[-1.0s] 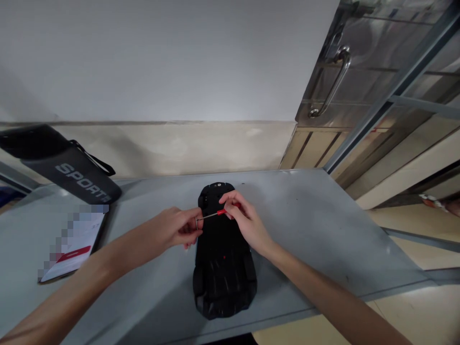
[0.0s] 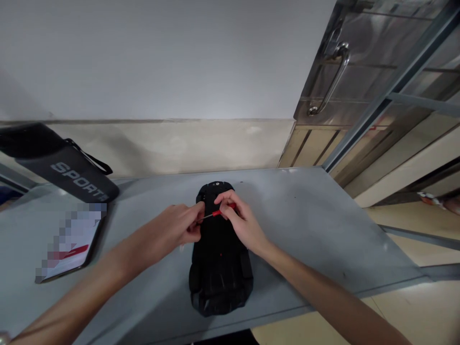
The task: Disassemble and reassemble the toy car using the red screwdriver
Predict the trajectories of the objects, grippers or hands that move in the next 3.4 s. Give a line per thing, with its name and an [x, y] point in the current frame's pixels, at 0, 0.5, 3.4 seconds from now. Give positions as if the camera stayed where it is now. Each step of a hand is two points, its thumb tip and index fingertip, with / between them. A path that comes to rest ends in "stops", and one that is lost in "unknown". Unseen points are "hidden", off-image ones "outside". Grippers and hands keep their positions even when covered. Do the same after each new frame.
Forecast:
red screwdriver: [215, 214] [217, 212] [225, 216]
left hand: [198, 230]/[192, 229] [199, 237]/[195, 239] unknown
right hand: [221, 206]/[216, 206] [223, 205]/[219, 204] [231, 207]/[226, 204]

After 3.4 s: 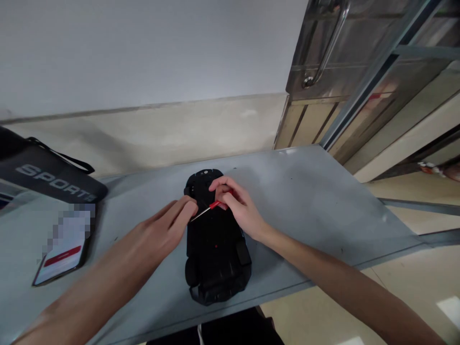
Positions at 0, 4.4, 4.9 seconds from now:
red screwdriver: [213, 206] [211, 213] [212, 216]
right hand: [219, 196]/[213, 193] [216, 204]/[209, 200] [215, 206]/[209, 202]

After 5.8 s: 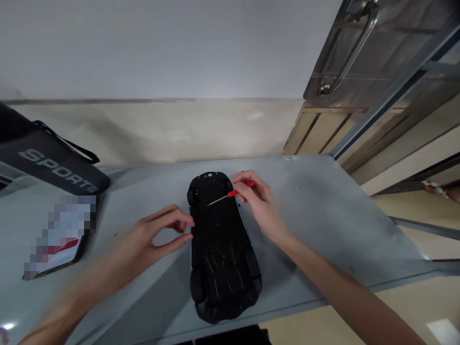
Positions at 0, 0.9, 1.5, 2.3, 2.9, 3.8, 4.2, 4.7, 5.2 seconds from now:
red screwdriver: [231, 195] [222, 208] [225, 200] [242, 203] [236, 205] [239, 209] [243, 209] stops
right hand: [235, 185]/[234, 187] [227, 196]/[225, 201] [231, 186]/[230, 195] [237, 201]/[233, 204] [232, 207]/[226, 203] [242, 203]/[232, 202] [246, 199]/[237, 201] [246, 200]/[238, 201] [247, 203]/[237, 199]

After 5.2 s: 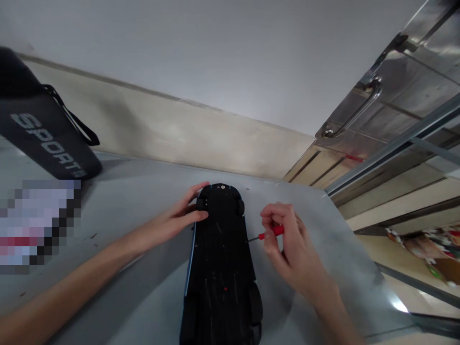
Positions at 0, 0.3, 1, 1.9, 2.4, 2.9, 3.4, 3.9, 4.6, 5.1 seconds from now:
red screwdriver: [264, 235] [264, 235] [264, 234] [264, 234] [266, 230] [267, 231] [263, 234] [264, 234] [288, 211] [271, 212]
left hand: [208, 211]/[212, 185] [209, 211]/[212, 184] [210, 210]/[216, 195] [214, 224]/[222, 199] [215, 223]/[222, 200] [215, 222]/[222, 200] [214, 222]/[222, 200] [214, 223]/[222, 199] [240, 259]/[253, 242] [247, 254]/[250, 249]
right hand: [267, 228]/[260, 223] [267, 227]/[259, 225] [267, 224]/[257, 223] [268, 226]/[258, 224] [264, 224]/[259, 224] [264, 228]/[258, 225] [265, 227]/[258, 223] [267, 226]/[261, 222] [294, 199]/[289, 193] [275, 201]/[271, 195]

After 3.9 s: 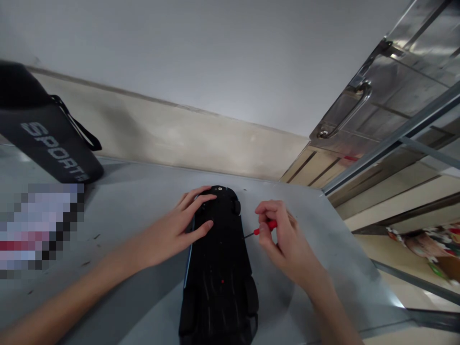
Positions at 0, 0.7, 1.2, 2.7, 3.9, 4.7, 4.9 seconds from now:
red screwdriver: [259, 231] [279, 208] [266, 210] [296, 192] [257, 229] hidden hidden
left hand: [212, 222]/[219, 200] [237, 256]/[249, 239] [244, 251]/[246, 247] [255, 237]/[254, 245] [180, 212]/[178, 216] [193, 221]/[205, 192] [198, 223]/[208, 190]
right hand: [261, 223]/[255, 220] [287, 197]/[282, 192] [269, 200]/[265, 194] [308, 182]/[302, 182] [256, 225]/[252, 223] [193, 203]/[210, 192] [195, 203]/[211, 191]

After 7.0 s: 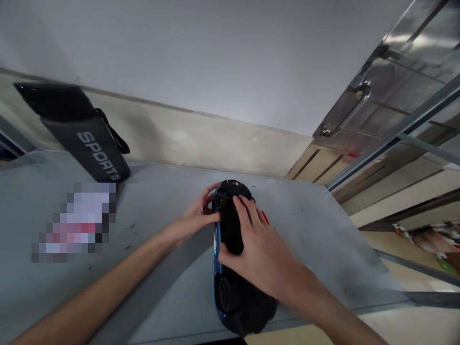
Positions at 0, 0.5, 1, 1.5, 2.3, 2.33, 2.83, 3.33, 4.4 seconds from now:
black toy car chassis: [244, 254] [270, 244] [290, 242] [280, 241] [275, 232] [275, 232] [277, 229] [280, 233] hidden
blue toy car body shell: [221, 255] [236, 255] [239, 253] [233, 248] [227, 241] [228, 241] [230, 234] [230, 226] [231, 231]
left hand: [228, 214]/[225, 184] [228, 211]/[223, 184] [227, 208]/[221, 184] [223, 205]/[217, 183] [218, 197]/[213, 177] [218, 197]/[213, 177] [223, 201]/[217, 181] [221, 203]/[215, 183] [224, 202]/[221, 186]
right hand: [224, 246]/[231, 198] [266, 219]/[257, 217] [295, 215]/[284, 215] [287, 219]/[276, 213] [272, 215]/[266, 210] [272, 215]/[266, 210] [272, 212]/[270, 208] [274, 213]/[272, 211] unknown

